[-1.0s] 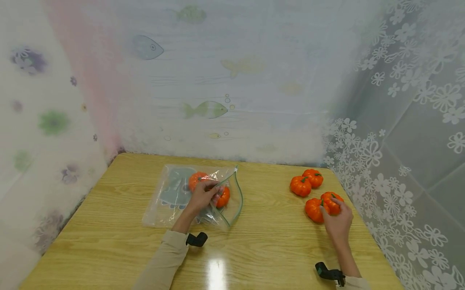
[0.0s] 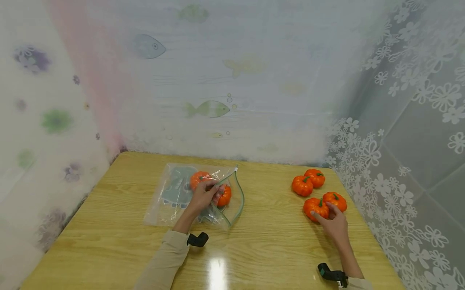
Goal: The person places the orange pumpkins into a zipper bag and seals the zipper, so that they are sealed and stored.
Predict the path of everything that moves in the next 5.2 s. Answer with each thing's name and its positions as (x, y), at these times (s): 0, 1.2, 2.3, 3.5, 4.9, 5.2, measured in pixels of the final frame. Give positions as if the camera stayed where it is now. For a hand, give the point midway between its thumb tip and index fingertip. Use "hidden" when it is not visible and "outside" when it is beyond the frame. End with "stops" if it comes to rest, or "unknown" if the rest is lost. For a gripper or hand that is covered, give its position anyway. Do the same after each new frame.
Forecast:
orange pumpkin: (200, 181) (200, 181) (200, 181) (200, 181) (192, 178) (190, 179)
orange pumpkin: (222, 195) (222, 195) (222, 195) (222, 195) (210, 184) (210, 183)
orange pumpkin: (315, 209) (304, 207) (258, 216) (233, 206) (229, 200) (229, 198)
right hand: (317, 207) (305, 205) (261, 213) (234, 203) (228, 197) (227, 195)

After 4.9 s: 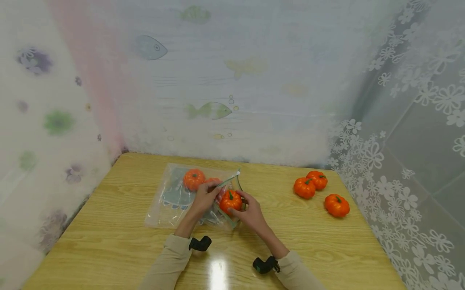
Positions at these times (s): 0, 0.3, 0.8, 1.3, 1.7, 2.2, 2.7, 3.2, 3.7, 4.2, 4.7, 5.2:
orange pumpkin: (194, 180) (192, 180) (190, 180) (188, 181) (186, 180) stops
right hand: (230, 199) (229, 197) (228, 197) (226, 195) (225, 194) (224, 191) (224, 192) (230, 196) (250, 201) (266, 205) (295, 203) (318, 202)

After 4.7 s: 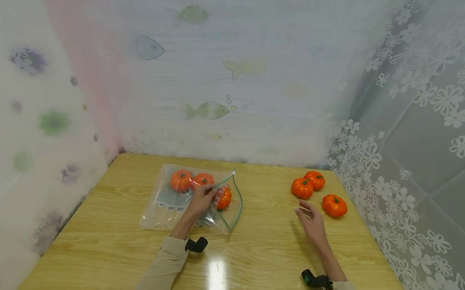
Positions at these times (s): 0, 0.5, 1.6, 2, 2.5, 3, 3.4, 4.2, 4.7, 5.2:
orange pumpkin: (334, 205) (334, 205) (337, 206) (338, 207) (337, 206) (336, 207) (334, 208) (318, 209) (299, 209) (279, 213)
right hand: (295, 204) (319, 203) (339, 207) (340, 207) (339, 206) (338, 206) (335, 206) (318, 208) (300, 208) (282, 212)

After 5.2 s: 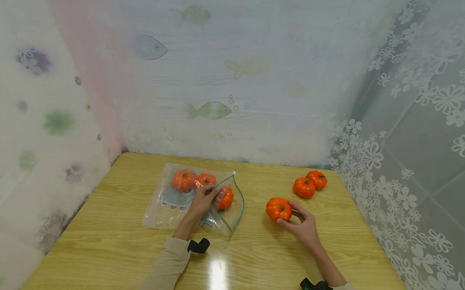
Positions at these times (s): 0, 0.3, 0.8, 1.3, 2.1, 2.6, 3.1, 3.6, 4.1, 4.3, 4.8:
orange pumpkin: (184, 180) (184, 180) (184, 180) (184, 180) (183, 179) (180, 178) (179, 178) (177, 177) stops
orange pumpkin: (206, 182) (206, 182) (206, 182) (206, 182) (205, 181) (201, 180) (201, 180) (199, 179) stops
orange pumpkin: (224, 197) (224, 197) (224, 197) (224, 197) (224, 195) (222, 193) (221, 193) (218, 191) (216, 188) stops
orange pumpkin: (278, 210) (270, 214) (252, 215) (235, 213) (229, 214) (227, 212) (225, 212) (221, 212) (219, 209) (219, 210) (214, 214)
right hand: (281, 210) (272, 214) (254, 215) (238, 210) (228, 211) (226, 208) (227, 208) (223, 208) (221, 205) (220, 205) (215, 208)

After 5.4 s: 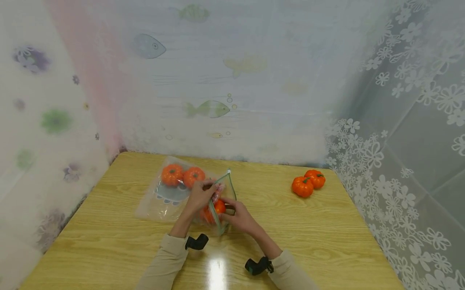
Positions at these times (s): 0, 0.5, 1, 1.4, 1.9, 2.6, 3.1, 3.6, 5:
right hand: (215, 205) (215, 208) (215, 205) (215, 205) (228, 201) (274, 195) (300, 190) (304, 186) (305, 186)

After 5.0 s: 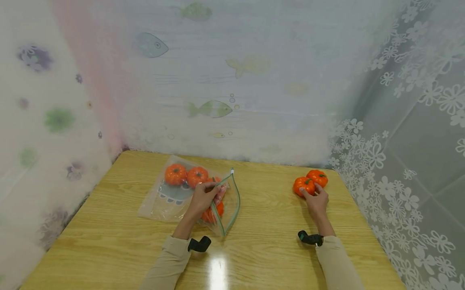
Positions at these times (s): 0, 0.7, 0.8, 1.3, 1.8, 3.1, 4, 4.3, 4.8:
orange pumpkin: (213, 211) (213, 211) (213, 211) (213, 211) (213, 211) (207, 212) (193, 204) (192, 202) (186, 200)
orange pumpkin: (304, 187) (297, 192) (294, 193) (280, 200) (262, 212) (227, 219) (216, 216) (214, 216) (210, 213)
right hand: (307, 185) (298, 189) (295, 190) (281, 197) (263, 209) (228, 213) (218, 209) (215, 209) (211, 207)

